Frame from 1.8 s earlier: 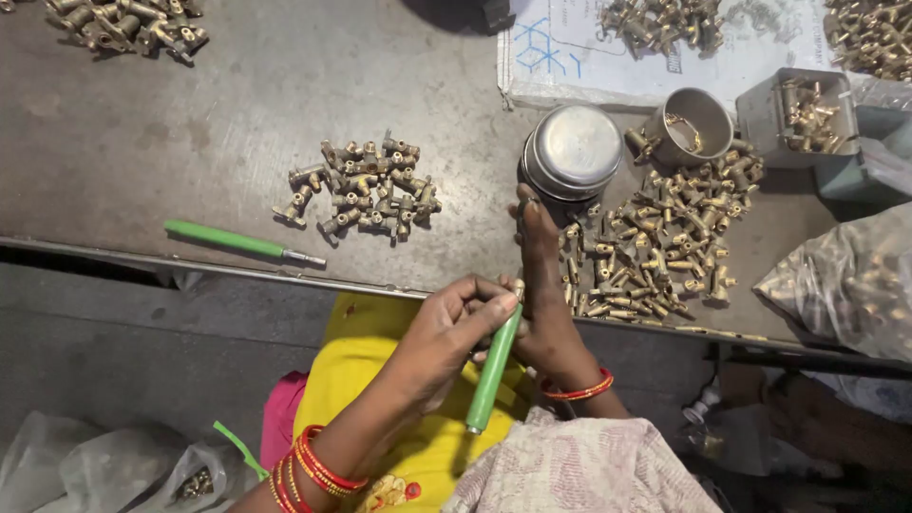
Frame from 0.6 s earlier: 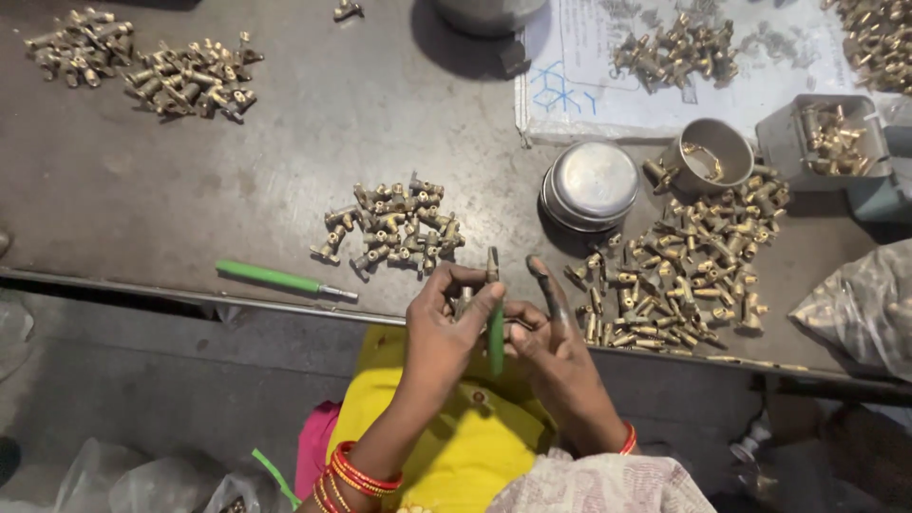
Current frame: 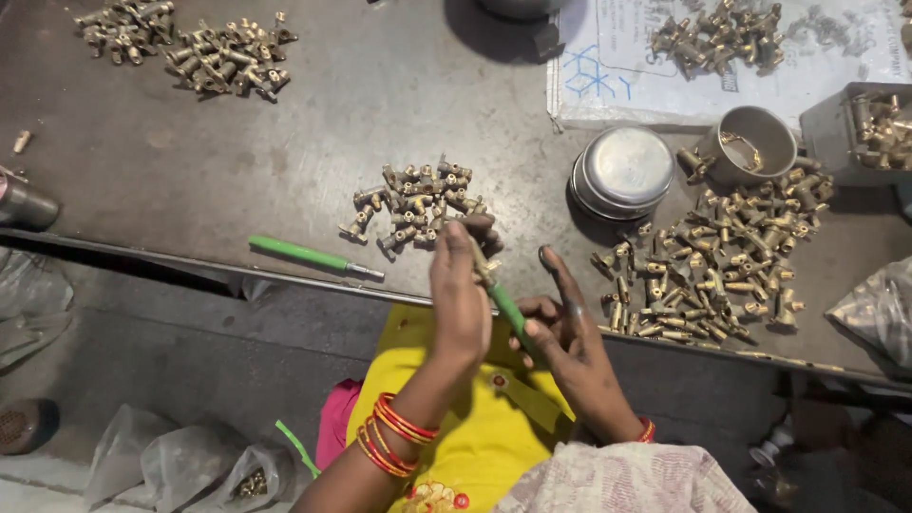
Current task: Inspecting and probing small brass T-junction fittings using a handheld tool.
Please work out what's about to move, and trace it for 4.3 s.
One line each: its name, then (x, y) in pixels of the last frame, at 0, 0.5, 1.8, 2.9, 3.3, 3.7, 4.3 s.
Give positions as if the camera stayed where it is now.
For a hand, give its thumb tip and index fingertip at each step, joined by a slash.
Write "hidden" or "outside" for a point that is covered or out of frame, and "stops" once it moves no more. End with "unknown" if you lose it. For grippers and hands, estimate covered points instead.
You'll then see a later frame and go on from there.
green-handled probing tool: (509, 309) (534, 301) (535, 313) (551, 284) (549, 297) (549, 300) (536, 310)
brass T-junction fitting: (480, 256) (501, 253) (502, 277) hidden hidden hidden hidden
brass T-junction fitting: hidden hidden hidden hidden hidden (508, 246) (501, 272)
left hand: (446, 228)/(480, 225) (490, 248)/(501, 224) (496, 276)/(502, 254) (486, 229)/(498, 215) (486, 243)/(499, 230) (505, 256)/(498, 233) (498, 264)/(505, 238)
right hand: (526, 327)/(547, 257) (547, 311)/(562, 242) (538, 320)/(555, 251) (554, 295)/(584, 230) (563, 289)/(567, 230) (560, 291)/(555, 238) (547, 303)/(569, 236)

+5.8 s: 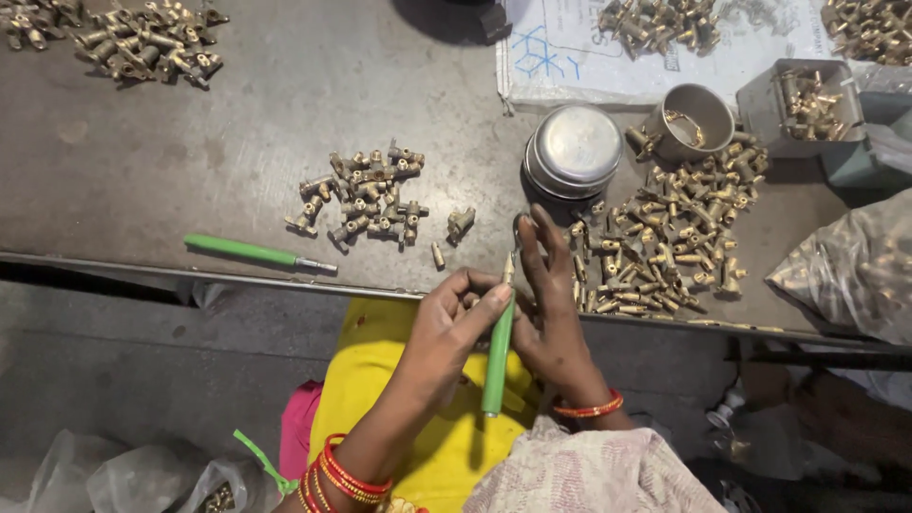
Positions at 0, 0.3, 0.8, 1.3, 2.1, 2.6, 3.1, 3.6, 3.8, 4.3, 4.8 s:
green-handled probing tool: (499, 346) (496, 355) (492, 354) (493, 354) (471, 301) (497, 305) (505, 304) (512, 301) (513, 292) (527, 331) (566, 271)
brass T-junction fitting: hidden hidden hidden (474, 302) (412, 252) (458, 247) (468, 252) (420, 213) (456, 235) (479, 326) hidden
left hand: (502, 293)/(506, 290) (503, 296)/(512, 293) (500, 295)/(513, 295) (509, 297)/(515, 297) (379, 207)/(412, 205) (440, 235)/(444, 207) (461, 251)/(469, 216) (413, 213)/(406, 174) (446, 233)/(447, 198) (450, 291)/(461, 273) (445, 249)/(429, 241)
right hand: (513, 297)/(524, 216) (497, 276)/(528, 192) (485, 287)/(531, 206) (553, 226)/(588, 136) (490, 319)/(527, 236) (505, 298)/(534, 211) (518, 291)/(518, 226) (530, 295)/(538, 226) (517, 299)/(546, 221) (530, 339)/(512, 276) (569, 279)/(594, 219)

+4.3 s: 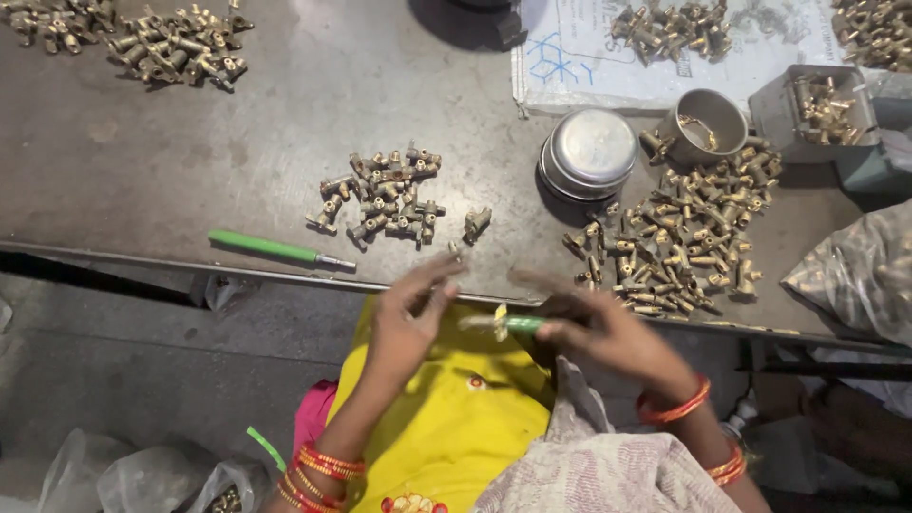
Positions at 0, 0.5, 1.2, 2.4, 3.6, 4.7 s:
green-handled probing tool: (534, 328) (573, 271) (574, 279) (537, 270) (517, 361) (503, 318)
brass T-junction fitting: (477, 224) (477, 224) (487, 205) (480, 251) hidden (478, 276)
small tapered brass plug: (456, 249) (457, 244) hidden hidden (550, 288) (515, 238)
left hand: (458, 290)/(470, 273) (454, 251)/(437, 243) (451, 220)/(457, 201) (503, 239)/(503, 229) (532, 305)/(541, 310) (509, 270)/(511, 266)
right hand: (537, 336)/(520, 274) (575, 279)/(600, 221) (575, 290)/(597, 239) (535, 281)/(547, 213) (514, 306)/(568, 204) (512, 296)/(535, 224)

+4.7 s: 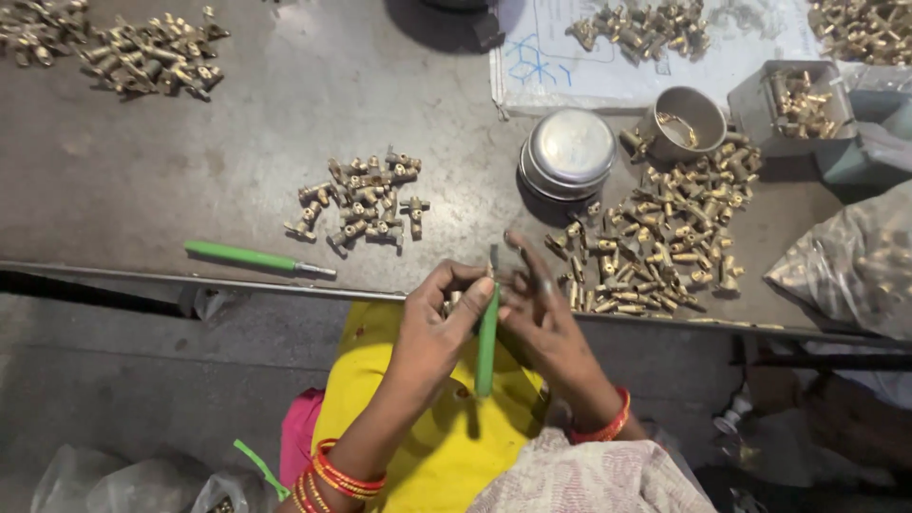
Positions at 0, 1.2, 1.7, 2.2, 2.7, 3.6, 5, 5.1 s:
green-handled probing tool: (487, 335) (490, 321) (488, 315) (490, 312) (489, 335) (546, 283) (513, 306) (518, 304)
brass T-junction fitting: (456, 299) (454, 265) (450, 268) (423, 243) (446, 306) hidden hidden hidden
small tapered brass plug: (494, 258) (461, 277) (463, 278) (457, 276) hidden hidden hidden hidden
brass T-junction fitting: (415, 215) (415, 215) (415, 215) (415, 215) (415, 215) (432, 219) (429, 251) (419, 254)
left hand: (492, 287)/(495, 281) (438, 253)/(449, 224) (449, 269)/(461, 240) (417, 245)/(417, 211) (444, 305)/(448, 277) (442, 227)/(423, 205) (439, 261)/(430, 221) (428, 262)/(422, 227)
right hand: (497, 311)/(518, 238) (501, 320)/(503, 250) (515, 316)/(485, 288) (503, 321)/(517, 247) (495, 345)/(493, 274) (550, 294)/(573, 236) (503, 316)/(532, 247) (515, 318)/(545, 249)

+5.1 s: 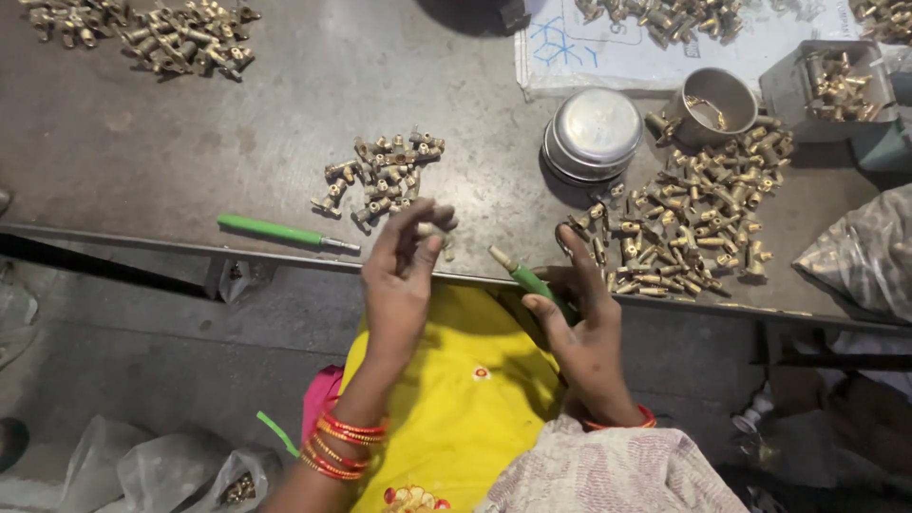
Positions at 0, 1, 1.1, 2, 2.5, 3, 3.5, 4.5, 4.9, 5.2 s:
green-handled probing tool: (536, 286) (511, 364) (508, 360) (494, 302) (479, 311) (506, 294) (511, 297) (567, 251) (552, 260) (530, 272)
brass T-junction fitting: (436, 235) hidden hidden (461, 278) (434, 250) (468, 244) (475, 247) (526, 236) hidden hidden
left hand: (446, 243)/(440, 207) (521, 298)/(529, 307) (518, 295)/(527, 304) (496, 265)/(489, 263) (408, 216)/(438, 216) (459, 235)/(473, 211) (469, 246)/(474, 215) (412, 228)/(413, 208) (427, 175)/(420, 170) (471, 210)/(468, 212)
right hand: (532, 300)/(565, 230) (495, 297)/(534, 218) (501, 305)/(534, 231) (512, 313)/(525, 248) (494, 326)/(514, 250) (518, 304)/(529, 233) (533, 296)/(503, 301) (568, 278)/(568, 215) (555, 269)/(579, 208) (537, 282)/(560, 221)

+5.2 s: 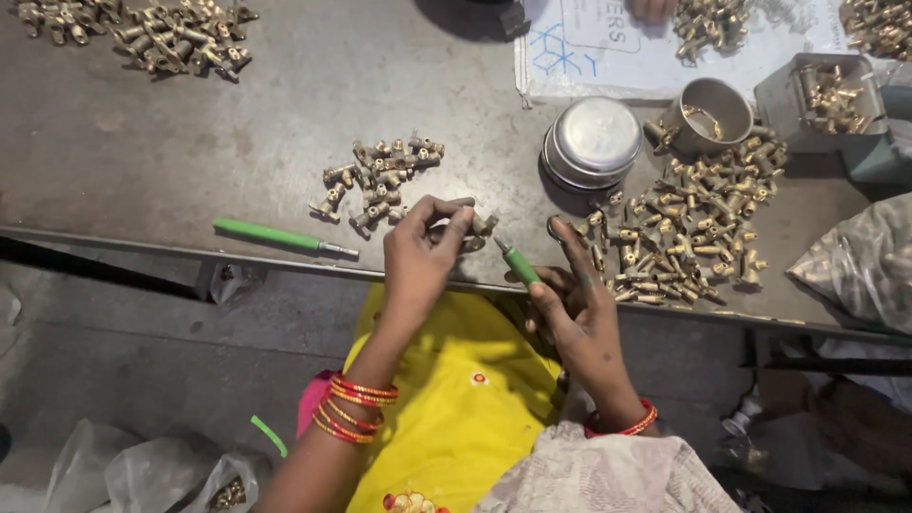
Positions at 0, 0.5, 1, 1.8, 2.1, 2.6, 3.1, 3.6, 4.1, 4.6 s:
green-handled probing tool: (526, 275) (528, 270) (521, 292) (501, 332) (509, 340) (500, 340) (498, 351) (491, 298) (479, 313) (509, 310)
brass T-junction fitting: (479, 228) (483, 238) (455, 269) hidden hidden hidden hidden (455, 275) (436, 262) (474, 251)
left hand: (466, 212)/(464, 213) (487, 238)/(471, 219) (445, 261)/(448, 228) (507, 275)/(512, 280) (515, 283)/(522, 288) (507, 278)/(517, 285) (515, 289)/(521, 292) (491, 261)/(485, 258) (407, 217)/(438, 214) (464, 243)/(475, 213)
right hand: (533, 286)/(557, 224) (541, 292)/(546, 221) (530, 301)/(556, 233) (531, 301)/(532, 230) (526, 278)/(539, 210) (495, 285)/(534, 208) (495, 264)/(485, 225) (513, 316)/(517, 246) (492, 333)/(515, 256) (519, 303)/(525, 238)

